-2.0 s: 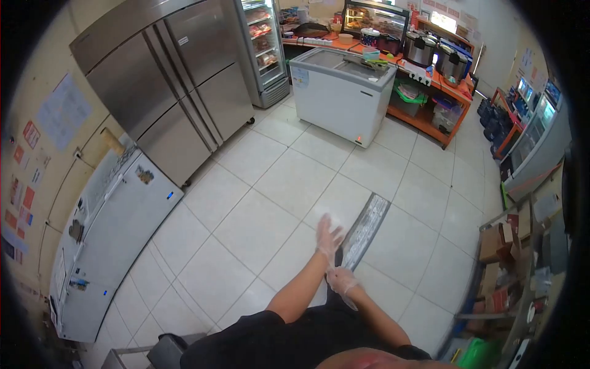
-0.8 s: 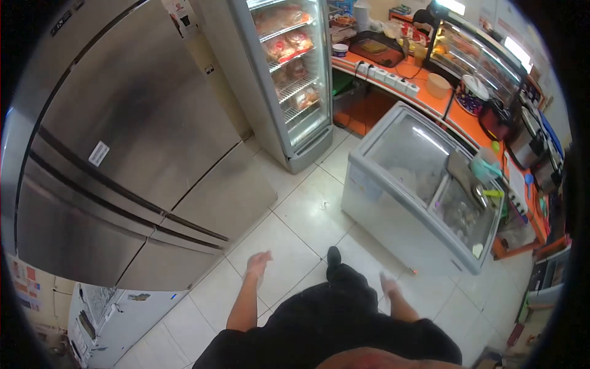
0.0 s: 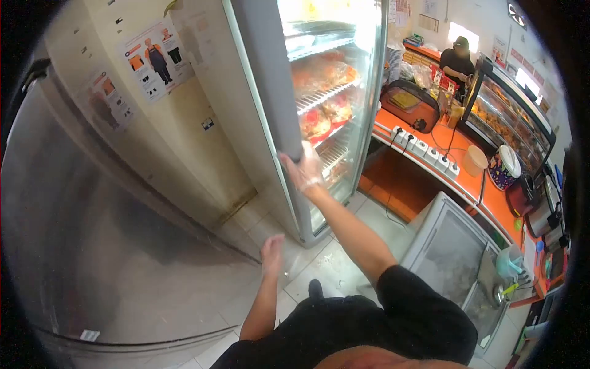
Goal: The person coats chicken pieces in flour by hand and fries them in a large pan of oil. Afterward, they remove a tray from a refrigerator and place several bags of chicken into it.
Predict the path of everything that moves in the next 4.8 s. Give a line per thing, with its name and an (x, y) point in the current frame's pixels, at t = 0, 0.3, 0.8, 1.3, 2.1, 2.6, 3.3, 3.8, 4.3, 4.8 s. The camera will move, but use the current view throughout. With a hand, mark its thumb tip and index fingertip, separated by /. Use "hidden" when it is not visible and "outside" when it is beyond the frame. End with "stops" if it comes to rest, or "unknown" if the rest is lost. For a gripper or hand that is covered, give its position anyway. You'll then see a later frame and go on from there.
glass refrigerator door: (327, 115) (397, 114) (438, 119) (442, 129) (423, 141) stops
metal tray: hidden outside (316, 1) (365, 33) (390, 254) (452, 275) (451, 258) (449, 249) stops
clear plastic wrap: hidden hidden outside (360, 31) (390, 253) (452, 274) (451, 257) (449, 249) stops
chicken bag with orange print: (324, 76) (324, 76) (324, 76) (324, 76) (324, 76) (324, 76) (328, 75) (319, 83) (334, 74) (338, 76)
chicken bag with orange print: hidden hidden (287, 79) (287, 79) (287, 79) (287, 79) hidden hidden hidden (304, 84)
left hand: (278, 241)/(281, 240) (295, 130)/(291, 124) (288, 1)/outside (320, 39)/(324, 20) (346, 249)/(357, 236) (325, 87)/(316, 74) (318, 77)/(313, 76) (301, 61)/(298, 59) (316, 68)/(312, 63) (300, 64)/(295, 66)
right hand: (284, 155)/(303, 143) (354, 186)/(379, 174) (445, 199)/(439, 187) (450, 198)/(446, 187) (420, 285)/(419, 285) (455, 302)/(451, 303) (451, 285)/(456, 288) (363, 194)/(365, 193) (314, 83)/(315, 77) (305, 71)/(307, 63)

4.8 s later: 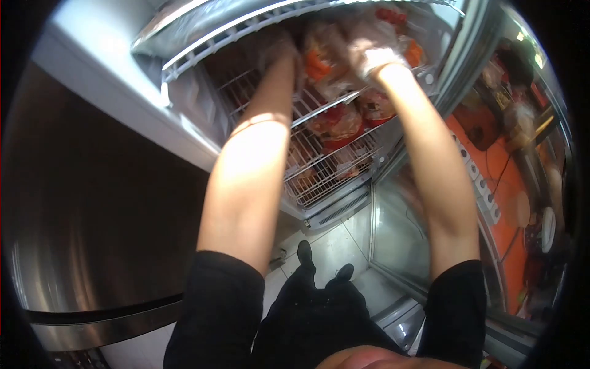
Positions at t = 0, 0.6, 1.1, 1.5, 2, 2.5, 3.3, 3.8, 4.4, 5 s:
metal tray: (436, 338) (436, 338) (436, 338) (436, 338) (436, 338) (443, 341) (438, 350) outside outside outside
clear plastic wrap: (436, 338) (436, 338) (436, 338) (436, 338) (436, 338) (443, 338) (438, 347) outside outside outside
chicken bag with red print: hidden hidden (256, 72) (299, 66) (300, 80) (286, 75) (263, 84) stops
left hand: (317, 21)/(309, 22) (299, 32)/(286, 33) (254, 77)/(239, 77) (331, 91)/(324, 78) (330, 113)/(294, 74) (316, 108)/(261, 67) (413, 351)/(422, 347) outside/(399, 368) outside outside
right hand: (324, 37)/(332, 21) (312, 39)/(317, 27) (313, 39)/(330, 28) (384, 207)/(395, 193) (391, 299)/(393, 297) (424, 349)/(435, 348) (445, 349)/(439, 351) outside outside outside

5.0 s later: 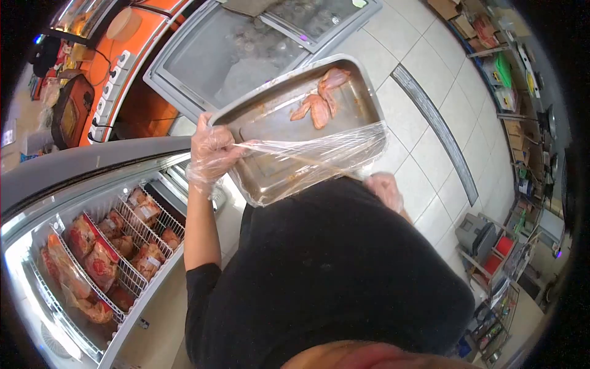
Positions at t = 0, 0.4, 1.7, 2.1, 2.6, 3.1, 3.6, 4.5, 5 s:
metal tray: (300, 131) (306, 144) (315, 59) (311, 19) (254, 72) (229, 81) (214, 95) (230, 71) (264, 64)
clear plastic wrap: (313, 161) (307, 173) (263, 144) (241, 172) (233, 238) (190, 258) hidden hidden hidden
chicken bag with red print: (96, 311) (96, 311) (96, 311) (96, 311) (96, 311) (96, 311) (100, 328) (101, 298) (184, 145)
left hand: (254, 143)/(228, 150) (259, 136)/(231, 138) (227, 143)/(231, 155) (255, 166)/(234, 163) (227, 230)/(228, 229) (178, 237)/(179, 243) (89, 317)/(93, 323) (94, 332)/(91, 324) (123, 146)/(131, 136)
right hand: (370, 171)/(372, 179) (375, 95)/(370, 95) (367, 75)/(361, 80) (361, 34)/(347, 32) (288, 63)/(279, 69) (256, 77)/(246, 77) (240, 88)/(230, 88) (262, 64)/(256, 67) (303, 62)/(297, 63)

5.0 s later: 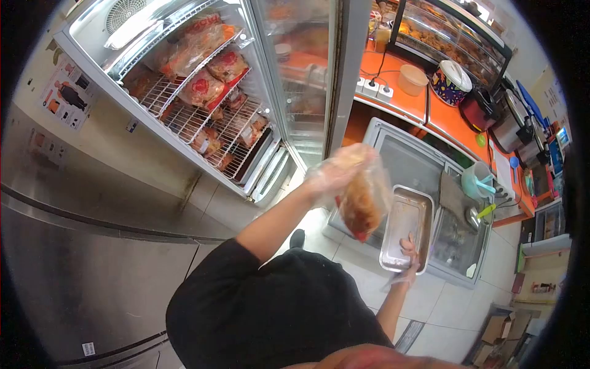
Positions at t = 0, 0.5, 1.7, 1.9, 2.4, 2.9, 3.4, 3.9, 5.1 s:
metal tray: (407, 229) (401, 214) hidden hidden (400, 205) (400, 205) (400, 205) (400, 205) hidden
chicken bag with red print: (361, 201) (376, 161) (227, 222) (226, 215) (238, 189) (288, 210) (317, 241) (304, 243) (237, 228)
chicken bag with orange print: (201, 48) (201, 48) (197, 46) (219, 26) (252, 136) (324, 174) (377, 238) (304, 211) (220, 203)
left hand: (369, 156)/(368, 155) (380, 127)/(379, 126) (215, 210)/(217, 211) (215, 202)/(216, 202) (233, 178)/(234, 167) (289, 179)/(296, 180) (329, 213)/(331, 213) (303, 217)/(305, 204) (216, 207)/(220, 203)
right hand: (417, 258)/(414, 253) (418, 236)/(407, 229) (207, 46)/(214, 43) (222, 13)/(217, 14) (270, 115)/(258, 121) (342, 159)/(324, 162) (389, 227)/(377, 227) (299, 218)/(300, 199) (169, 67)/(168, 64)

